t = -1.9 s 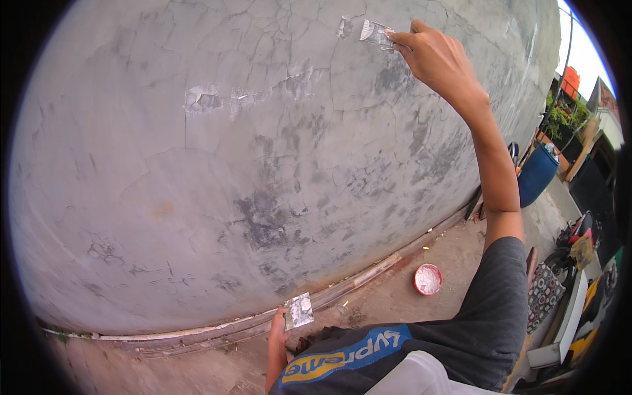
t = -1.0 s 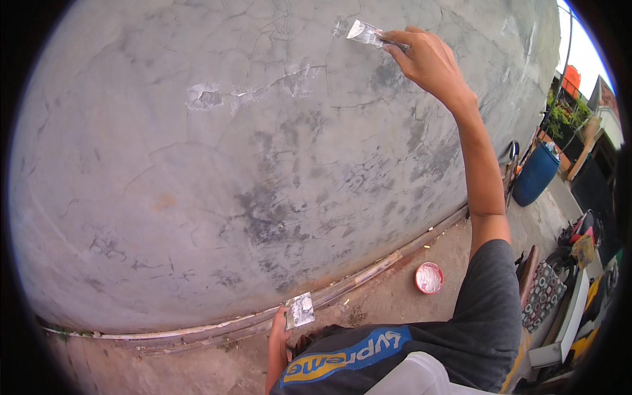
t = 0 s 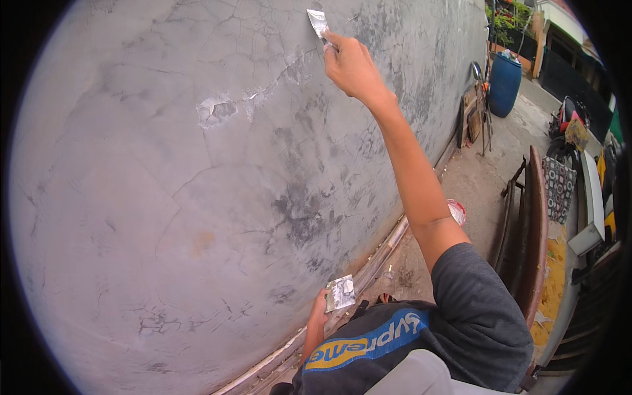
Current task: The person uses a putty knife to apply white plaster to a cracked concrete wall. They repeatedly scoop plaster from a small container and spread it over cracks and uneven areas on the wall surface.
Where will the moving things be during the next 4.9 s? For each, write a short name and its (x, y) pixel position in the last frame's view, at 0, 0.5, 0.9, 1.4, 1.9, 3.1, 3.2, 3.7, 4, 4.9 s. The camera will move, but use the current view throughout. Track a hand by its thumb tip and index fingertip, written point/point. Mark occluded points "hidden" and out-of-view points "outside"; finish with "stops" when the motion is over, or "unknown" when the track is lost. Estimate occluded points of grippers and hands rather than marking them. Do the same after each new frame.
narrow putty knife with wooden handle: (322, 33) (341, 25) (365, 29) (379, 32) (362, 90) outside outside outside outside outside
wide plaster-covered scraper: (340, 293) (329, 293) (318, 294) (325, 294) (354, 276) hidden hidden (366, 268) (373, 259) (365, 258)
left hand: (327, 289)/(337, 286) (320, 288)/(329, 286) (307, 290)/(317, 289) (315, 287)/(324, 286) (342, 274)/(351, 271) unknown
right hand: (329, 49)/(325, 33) (346, 40)/(342, 27) (352, 34)/(343, 32) (375, 30)/(369, 23) (382, 101)/(363, 88) (400, 4)/outside (395, 3)/outside (404, 6)/outside outside outside

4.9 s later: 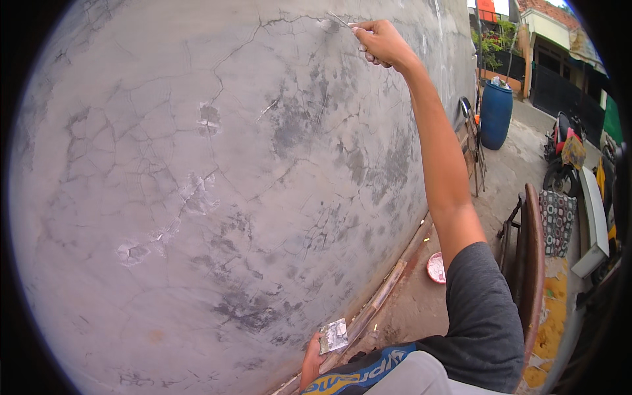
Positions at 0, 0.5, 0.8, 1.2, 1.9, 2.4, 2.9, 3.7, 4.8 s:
narrow putty knife with wooden handle: (349, 27) (326, 51) (340, 32) (324, 39) (332, 35) (327, 50) (362, 19) (328, 21) (369, 20)
right hand: (356, 31)/(351, 29) (331, 61)/(330, 55) (347, 37)/(344, 32) (320, 52)/(324, 41) (344, 40)/(342, 52) (327, 62)/(329, 50) (380, 26)/(366, 13) (343, 21)/(330, 11) (381, 27)/(371, 15)

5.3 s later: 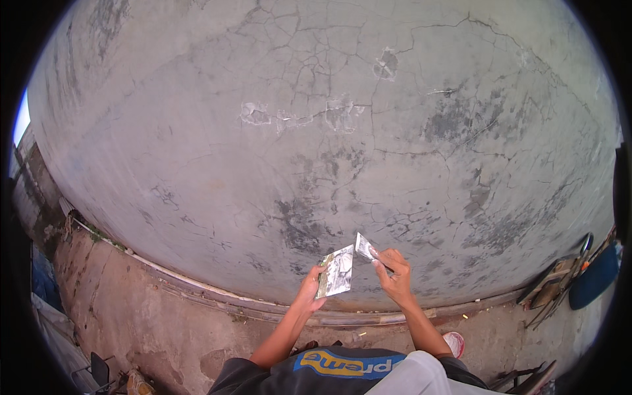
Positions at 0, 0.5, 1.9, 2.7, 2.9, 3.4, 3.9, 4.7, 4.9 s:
narrow putty knife with wooden handle: (372, 254) (281, 272) (195, 299) (198, 303) (180, 290) (161, 268) (161, 272) (182, 208) (168, 176)
wide plaster-covered scraper: (336, 273) (269, 286) (175, 309) (190, 300) (183, 288) (170, 273) (191, 277) (164, 274) (161, 275)
left hand: (322, 266)/(335, 263) (259, 278)/(269, 277) (166, 295)/(179, 297) (186, 286)/(196, 291) (180, 276)/(189, 281) (169, 261)/(176, 267) (190, 267)/(193, 272) (158, 265)/(167, 267) (156, 267)/(164, 270)
right hand: (373, 263)/(371, 250) (287, 283)/(279, 270) (200, 302)/(192, 293) (202, 306)/(199, 299) (183, 292)/(180, 285) (162, 271)/(162, 266) (157, 282)/(156, 279) (176, 210)/(189, 199) (169, 190)/(168, 178)

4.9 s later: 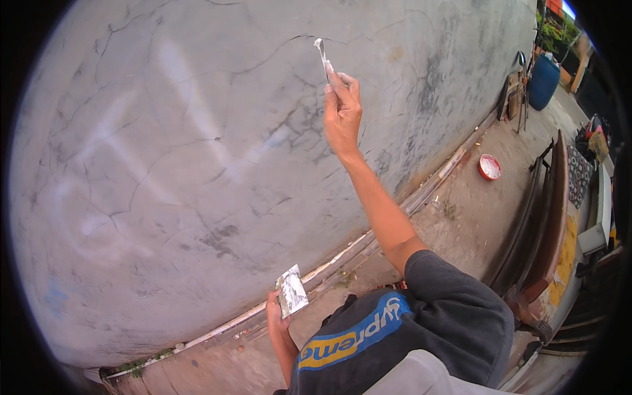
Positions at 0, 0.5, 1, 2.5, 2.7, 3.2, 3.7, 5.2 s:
narrow putty knife with wooden handle: (325, 64) (319, 57) (319, 51) (335, 57) (332, 95) (321, 81) (332, 71) (323, 210)
wide plaster-covered scraper: (291, 291) (291, 287) (305, 279) (305, 283) (304, 279) (309, 280) (307, 279) (312, 270)
left hand: (277, 290)/(285, 283) (276, 286)/(285, 280) (290, 274)/(300, 270) (291, 279)/(300, 276) (292, 273)/(303, 270) (297, 274)/(305, 271) (295, 273)/(305, 270) (297, 265)/(306, 258)
right hand: (328, 89)/(327, 67) (323, 82)/(316, 59) (331, 76)/(320, 50) (332, 87)/(333, 60) (334, 120)/(328, 95) (329, 100)/(321, 80) (342, 85)/(335, 65) (331, 213)/(315, 200)

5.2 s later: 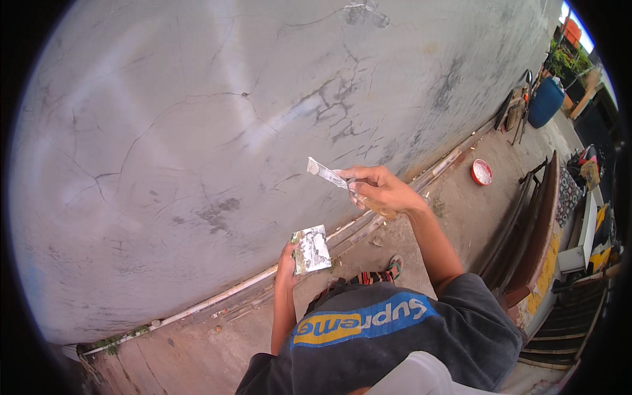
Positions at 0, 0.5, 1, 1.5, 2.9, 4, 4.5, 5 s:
narrow putty knife with wooden handle: (344, 184) (303, 126) (288, 71) (309, 50) (310, 93) (301, 104) (302, 75) (335, 93)
wide plaster-covered scraper: (311, 249) (301, 259) (305, 258) (306, 258) (309, 257) (310, 265) (306, 269) (307, 259)
left hand: (297, 242)/(306, 235) (284, 258)/(292, 252) (288, 260)/(294, 251) (288, 262)/(293, 254) (292, 256)/(297, 248) (291, 261)/(298, 256) (288, 264)/(296, 260) (292, 250)/(300, 247)
right hand: (352, 188)/(336, 173) (332, 135)/(307, 128) (328, 56)/(292, 66) (352, 42)/(312, 46) (319, 120)/(310, 95) (299, 119)/(301, 94) (301, 80)/(303, 64) (335, 95)/(331, 77)

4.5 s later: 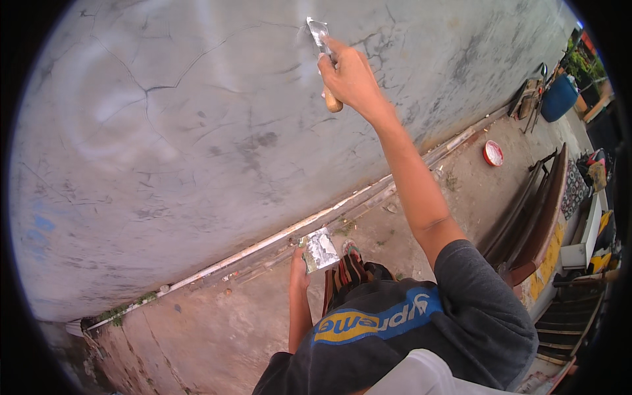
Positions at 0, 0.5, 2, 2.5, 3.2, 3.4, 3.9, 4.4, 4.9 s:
narrow putty knife with wooden handle: (324, 55) (365, 81) (395, 98) (375, 145) (410, 202) (431, 178) (437, 171) (446, 107) (460, 12)
wide plaster-covered scraper: (319, 250) (321, 242) (317, 244) (314, 245) (328, 227) (344, 227) (365, 234) (360, 232) (352, 234)
left hand: (302, 245)/(309, 241) (306, 234)/(314, 230) (307, 232)/(317, 230) (302, 235)/(312, 233) (315, 221)/(315, 216) (330, 223)/(335, 218) (350, 233)/(354, 226) (346, 233)/(348, 225) (339, 236)/(339, 227)
right hand: (324, 62)/(325, 42) (366, 85)/(359, 61) (401, 104)/(393, 74) (388, 151)/(366, 121) (418, 204)/(407, 198) (439, 179)/(427, 172) (444, 170)/(430, 162) (452, 123)/(443, 107) (459, 34)/(467, 15)

